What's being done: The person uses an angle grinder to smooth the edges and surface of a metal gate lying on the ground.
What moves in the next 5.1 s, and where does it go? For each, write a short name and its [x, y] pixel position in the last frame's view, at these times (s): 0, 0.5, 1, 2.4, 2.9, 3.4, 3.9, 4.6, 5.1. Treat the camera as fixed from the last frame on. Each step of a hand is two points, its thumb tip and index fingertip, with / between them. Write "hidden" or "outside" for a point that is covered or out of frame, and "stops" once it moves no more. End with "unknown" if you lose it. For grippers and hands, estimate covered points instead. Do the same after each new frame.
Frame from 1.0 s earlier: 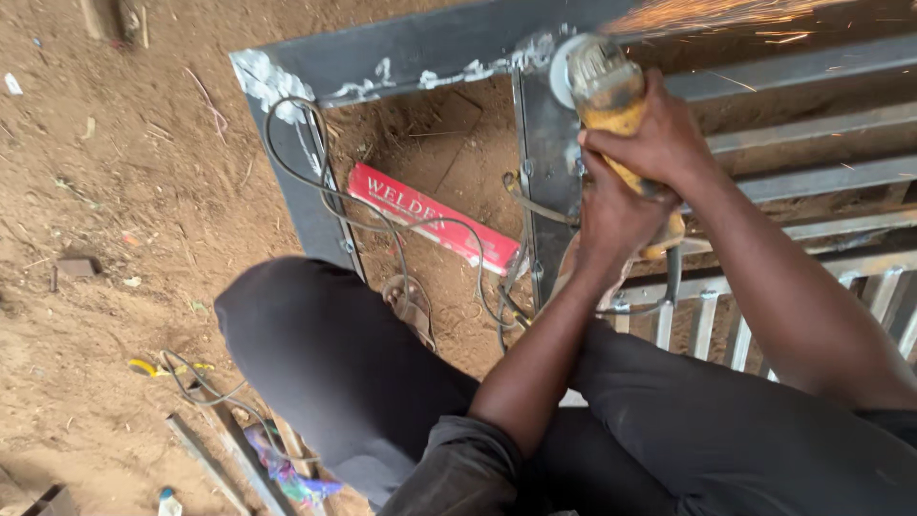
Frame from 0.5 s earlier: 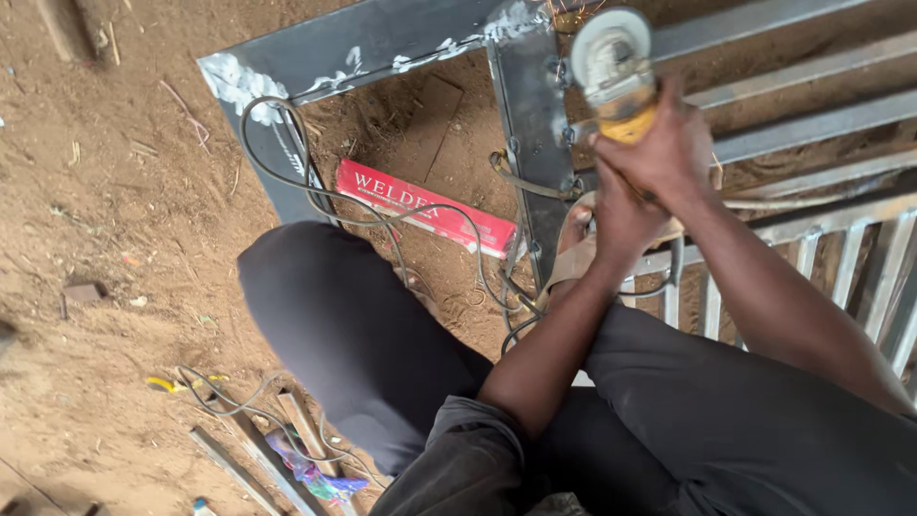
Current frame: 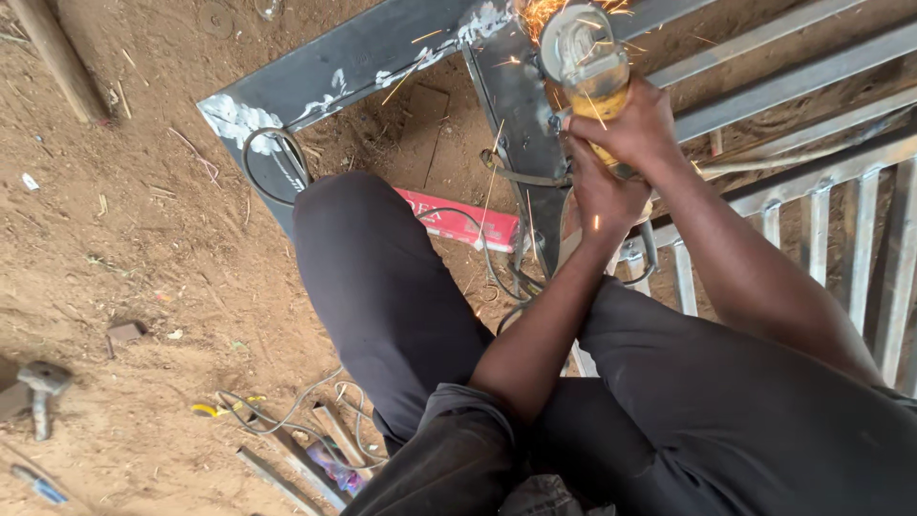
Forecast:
yellow angle grinder: [599, 97] [568, 125] [591, 124] [596, 112] [593, 113] [600, 118] [608, 114] [603, 122] [602, 129]
left hand: [655, 160]/[581, 115] [627, 189]/[559, 147] [635, 188]/[569, 139] [641, 182]/[569, 127] [639, 179]/[567, 129] [648, 187]/[576, 134] [651, 190]/[574, 131] [655, 196]/[577, 141] [652, 201]/[584, 148]
right hand: [565, 124]/[592, 86] [541, 152]/[583, 102] [562, 138]/[612, 90] [566, 126]/[606, 85] [558, 132]/[608, 82] [568, 132]/[614, 90] [573, 129]/[626, 84] [571, 141]/[616, 98] [569, 148]/[619, 106]

